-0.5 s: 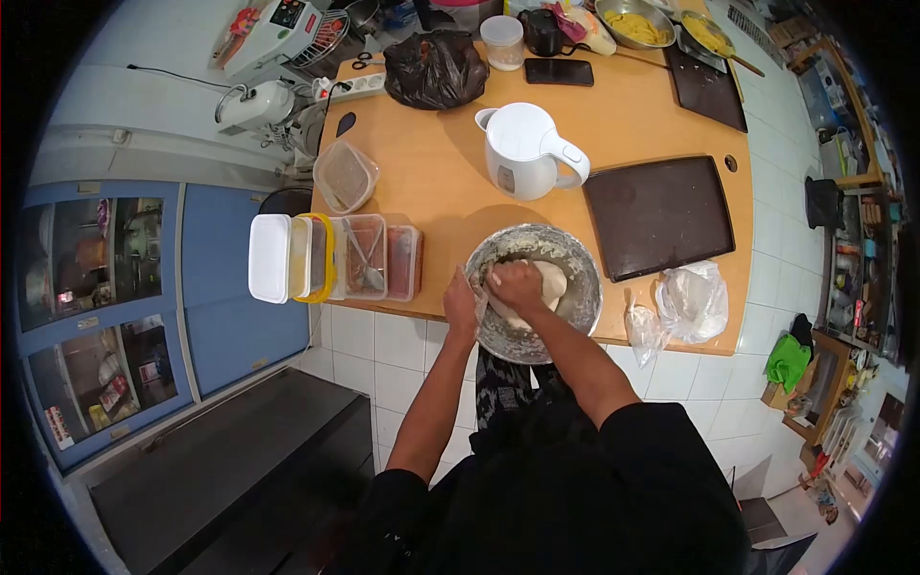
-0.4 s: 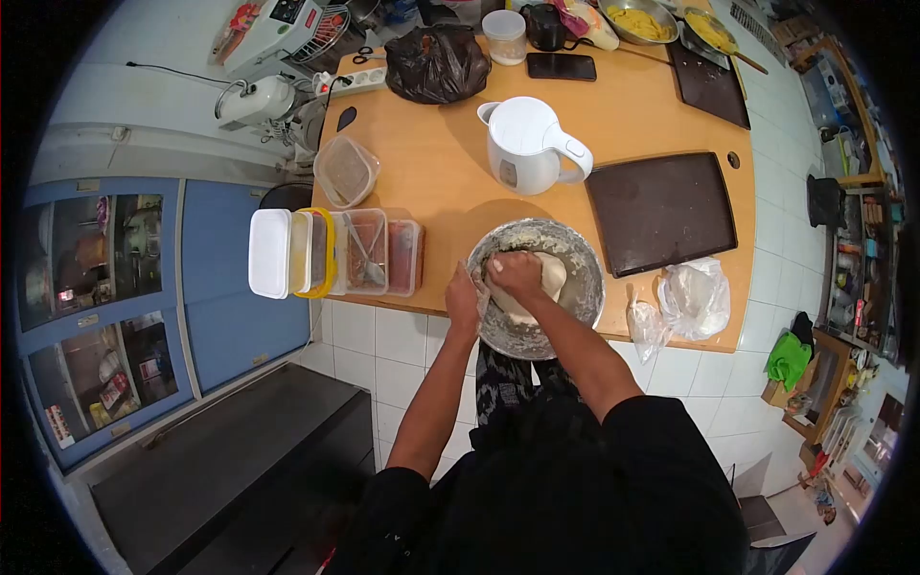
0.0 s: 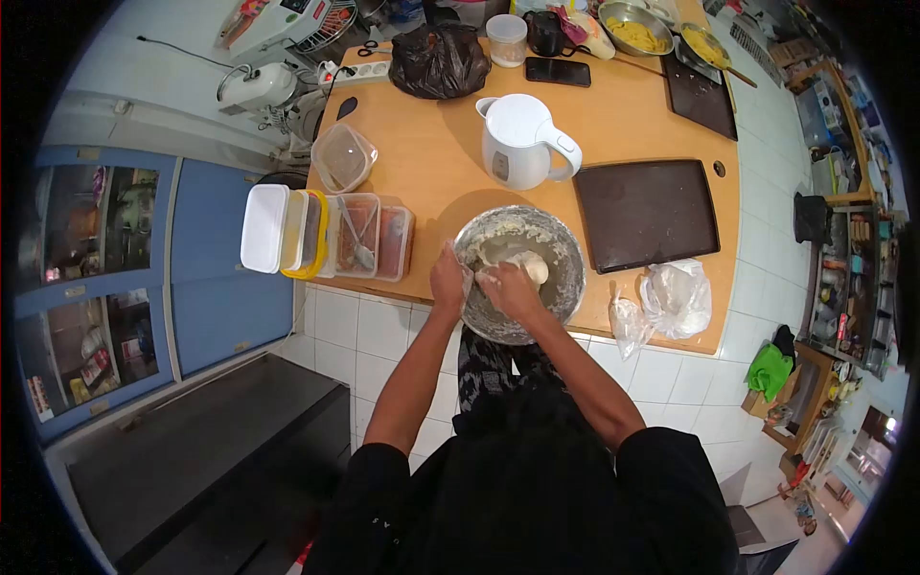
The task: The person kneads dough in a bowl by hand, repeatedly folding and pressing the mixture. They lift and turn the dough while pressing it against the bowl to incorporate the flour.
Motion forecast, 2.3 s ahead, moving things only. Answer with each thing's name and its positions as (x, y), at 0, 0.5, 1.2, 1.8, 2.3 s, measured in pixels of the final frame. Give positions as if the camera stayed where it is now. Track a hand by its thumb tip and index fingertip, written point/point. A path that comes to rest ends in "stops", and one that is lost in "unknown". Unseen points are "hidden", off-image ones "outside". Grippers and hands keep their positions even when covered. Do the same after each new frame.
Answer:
pale lump of dough: (522, 275) (517, 287) (502, 289) stops
right hand: (483, 281)/(487, 271) (547, 315)/(556, 291) (499, 302)/(495, 281) (491, 276)/(501, 261) (489, 269)/(497, 271)

